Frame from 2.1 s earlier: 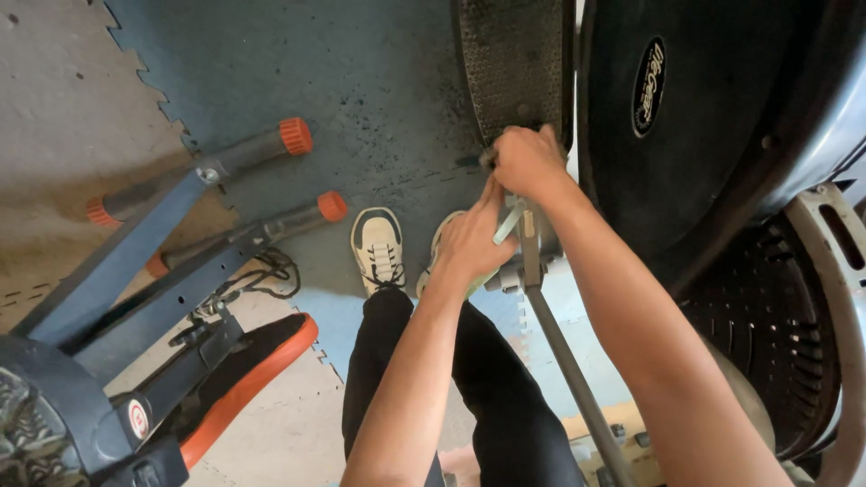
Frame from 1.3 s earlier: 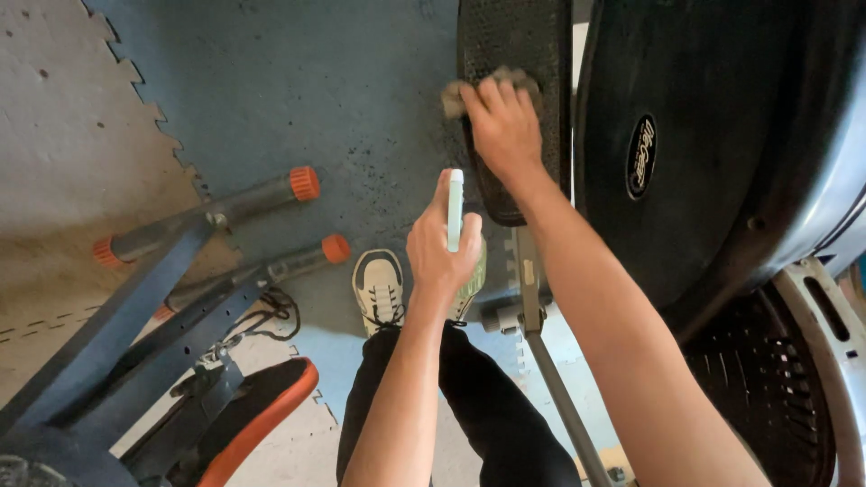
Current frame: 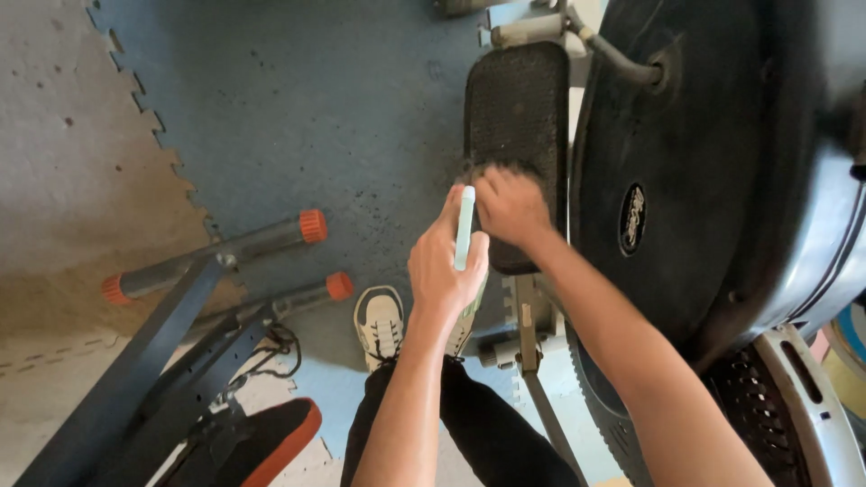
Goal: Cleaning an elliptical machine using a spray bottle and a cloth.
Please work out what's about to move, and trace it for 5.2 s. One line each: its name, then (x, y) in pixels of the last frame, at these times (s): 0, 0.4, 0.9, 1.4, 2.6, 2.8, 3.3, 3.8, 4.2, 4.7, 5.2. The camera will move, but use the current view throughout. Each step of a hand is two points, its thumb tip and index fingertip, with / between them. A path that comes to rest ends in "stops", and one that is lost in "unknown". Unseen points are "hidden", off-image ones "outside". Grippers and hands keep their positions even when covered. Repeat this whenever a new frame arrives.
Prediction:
pale green spray bottle: (465, 246) (465, 242) (468, 241) (465, 241) (471, 238) (474, 238) (478, 241) (473, 242) (472, 245) (476, 251) (487, 253)
gray-brown cleaning cloth: (495, 176) (496, 116) (503, 109) (499, 135) (495, 160) (498, 114) (517, 58) (522, 81) (553, 113) (537, 87) (540, 204)
left hand: (475, 237)/(458, 184) (474, 233)/(461, 181) (476, 233)/(463, 181) (473, 232)/(465, 189) (478, 233)/(472, 195) (481, 232)/(475, 196) (486, 233)/(477, 196) (481, 233)/(468, 193) (478, 239)/(472, 206) (484, 246)/(478, 210) (493, 252)/(489, 218)
right hand: (479, 196)/(483, 188) (488, 133)/(474, 120) (482, 146)/(469, 136) (486, 175)/(470, 161) (488, 181)/(483, 158) (491, 134)/(485, 114) (504, 87)/(503, 66) (506, 102)/(501, 72) (536, 140)/(552, 110) (528, 93)/(537, 75) (525, 221)/(538, 200)

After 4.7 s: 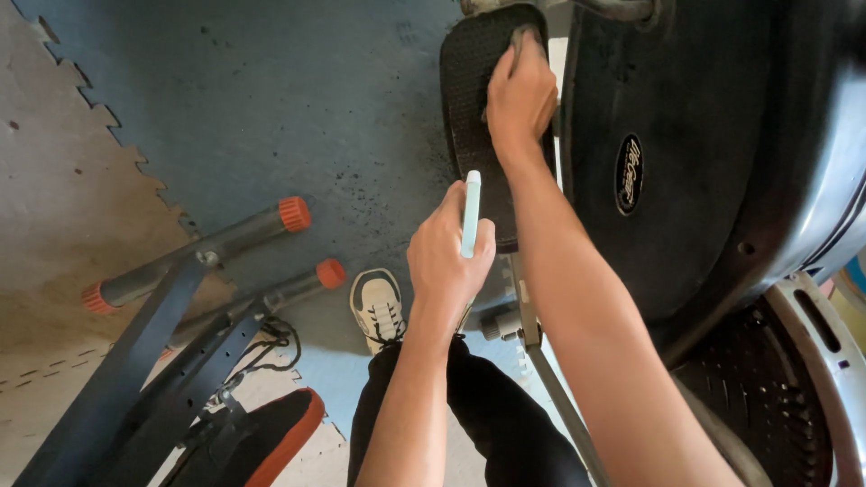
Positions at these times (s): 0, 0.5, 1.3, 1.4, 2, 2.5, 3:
pale green spray bottle: (470, 230) (482, 231) (484, 238) (484, 239) (479, 247) (477, 250) (539, 259)
gray-brown cleaning cloth: (524, 41) (536, 170) (534, 118) (527, 98) (506, 148) (489, 175) hidden
left hand: (478, 224)/(468, 185) (488, 230)/(482, 192) (489, 233)/(485, 200) (489, 236)/(484, 204) (487, 242)/(482, 209) (481, 245)/(475, 210) (552, 249)/(552, 201)
right hand: (514, 49)/(523, 26) (522, 191)/(534, 166) (525, 122)/(531, 107) (521, 102)/(527, 88) (483, 171)/(481, 142) (475, 201)/(484, 190) (502, 245)/(503, 232)

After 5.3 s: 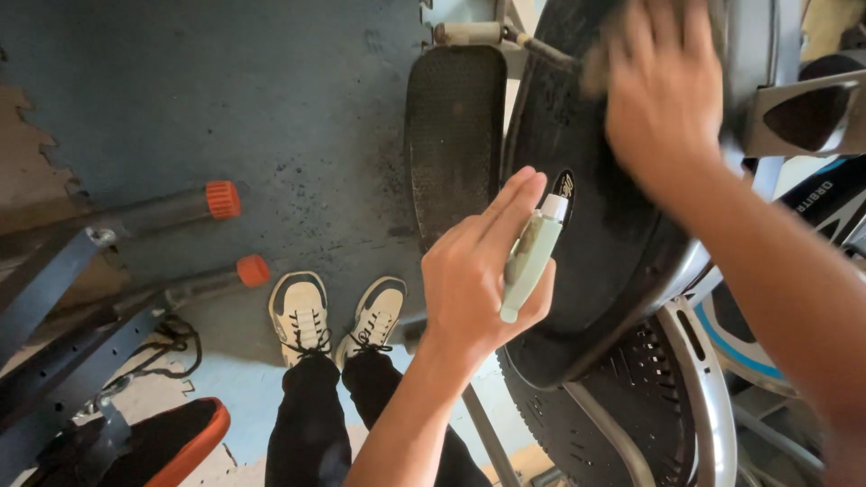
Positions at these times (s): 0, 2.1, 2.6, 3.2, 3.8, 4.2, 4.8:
pale green spray bottle: (528, 264) (547, 249) (548, 262) (549, 263) (551, 269) (546, 268) (539, 275)
gray-brown cleaning cloth: (612, 61) hidden hidden (574, 153) (555, 23) (553, 71) (565, 33)
left hand: (531, 242)/(535, 177) (556, 233)/(554, 163) (557, 250)/(558, 182) (554, 245)/(551, 184) (552, 258)/(556, 195) (548, 255)/(550, 196) (540, 269)/(542, 212)
right hand: (624, 84)/(627, 49) (718, 33)/(713, 51) (676, 28)/(688, 4) (562, 192)/(559, 152) (541, 63)/(541, 35) (538, 113)/(546, 85) (550, 79)/(555, 49)

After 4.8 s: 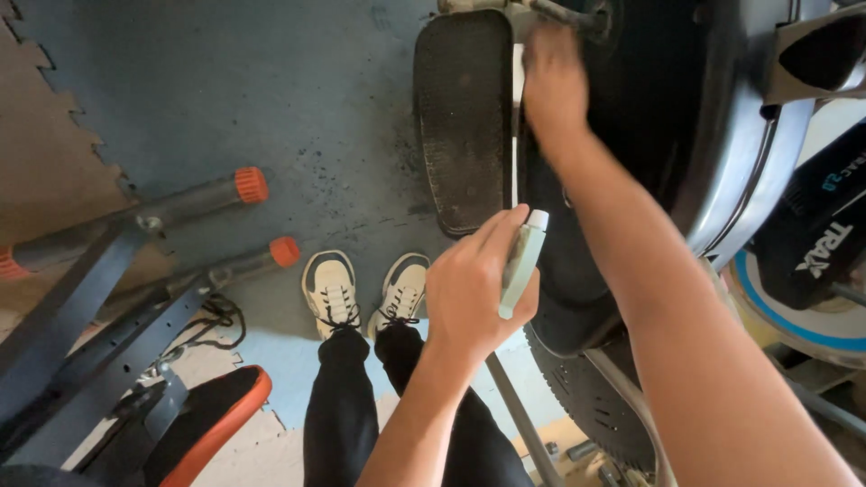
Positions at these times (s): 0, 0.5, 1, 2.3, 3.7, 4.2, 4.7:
pale green spray bottle: (520, 268) (498, 271) (496, 307) (506, 330) (502, 336) (495, 336) (487, 334)
gray-brown cleaning cloth: (548, 34) (530, 98) (539, 138) (557, 103) (593, 106) (556, 249) (538, 265)
left hand: (520, 262)/(520, 206) (502, 267)/(502, 214) (497, 299)/(505, 247) (506, 334)/(513, 248) (507, 341)/(524, 275) (500, 340)/(518, 294) (496, 342)/(503, 302)
right hand: (535, 79)/(539, 49) (522, 135)/(519, 103) (531, 189)/(529, 155) (545, 168)/(540, 121) (612, 142)/(616, 105) (579, 280)/(568, 234) (533, 312)/(532, 271)

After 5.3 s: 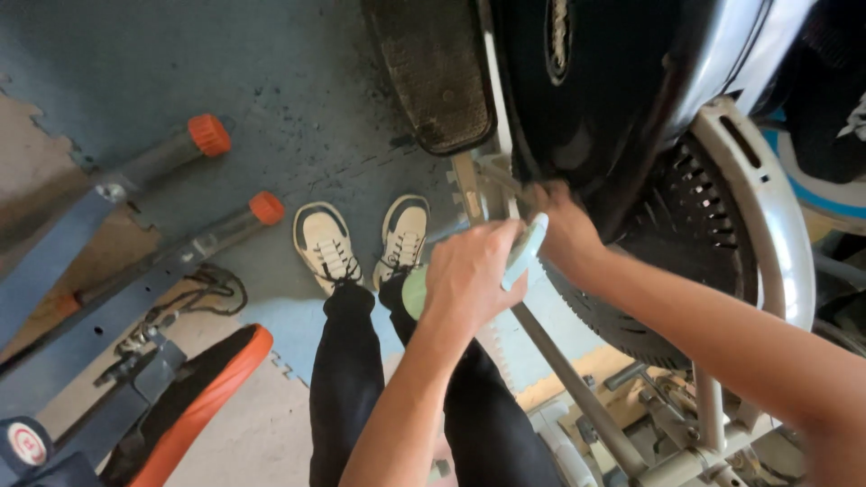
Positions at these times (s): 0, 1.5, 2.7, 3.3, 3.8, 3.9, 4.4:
pale green spray bottle: (509, 260) (534, 271) (516, 281) (507, 288) (502, 305) stops
gray-brown cleaning cloth: (544, 195) (585, 198) (546, 169) (556, 177) (534, 269) (541, 276) (504, 245)
left hand: (514, 265)/(517, 234) (544, 273)/(550, 230) (527, 282)/(531, 255) (516, 286)/(523, 249) (509, 305)/(523, 276) (508, 305)/(523, 278) (503, 312)/(523, 282)
right hand: (550, 233)/(550, 218) (580, 253)/(582, 221) (541, 218)/(537, 189) (558, 234)/(553, 197) (543, 275)/(538, 262) (553, 278)/(550, 266) (543, 244)/(534, 219)

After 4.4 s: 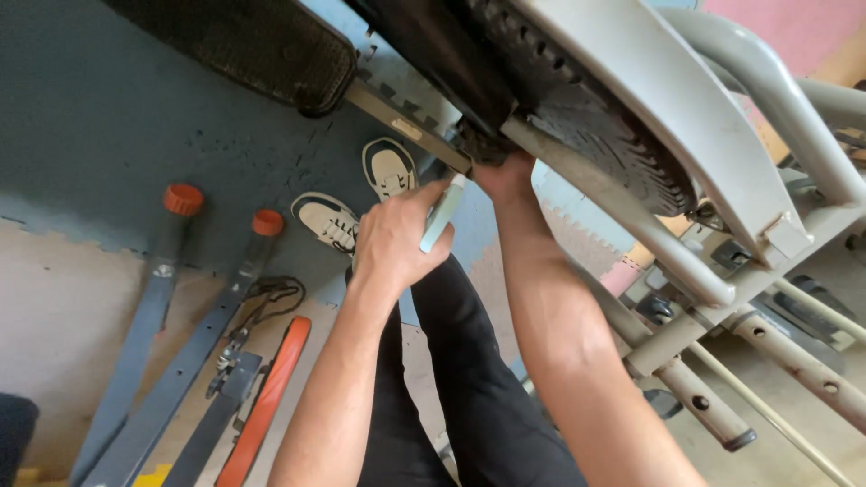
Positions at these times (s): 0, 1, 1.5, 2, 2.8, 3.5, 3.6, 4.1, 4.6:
pale green spray bottle: (438, 218) (386, 187) (370, 184) (316, 180) (301, 175) (463, 201) (469, 205) (482, 210) (501, 227)
gray-brown cleaning cloth: (484, 143) (489, 104) (470, 95) hidden hidden (663, 26) outside outside (629, 68)
left hand: (436, 227)/(451, 183) (389, 173)/(380, 135) (371, 169)/(362, 132) (312, 161)/(297, 114) (298, 162)/(275, 115) (468, 199)/(468, 131) (475, 202)/(477, 140) (490, 215)/(489, 145) (509, 228)/(514, 162)
right hand: (527, 114)/(502, 94) (473, 141)/(504, 86) (482, 144)/(468, 91) outside unknown

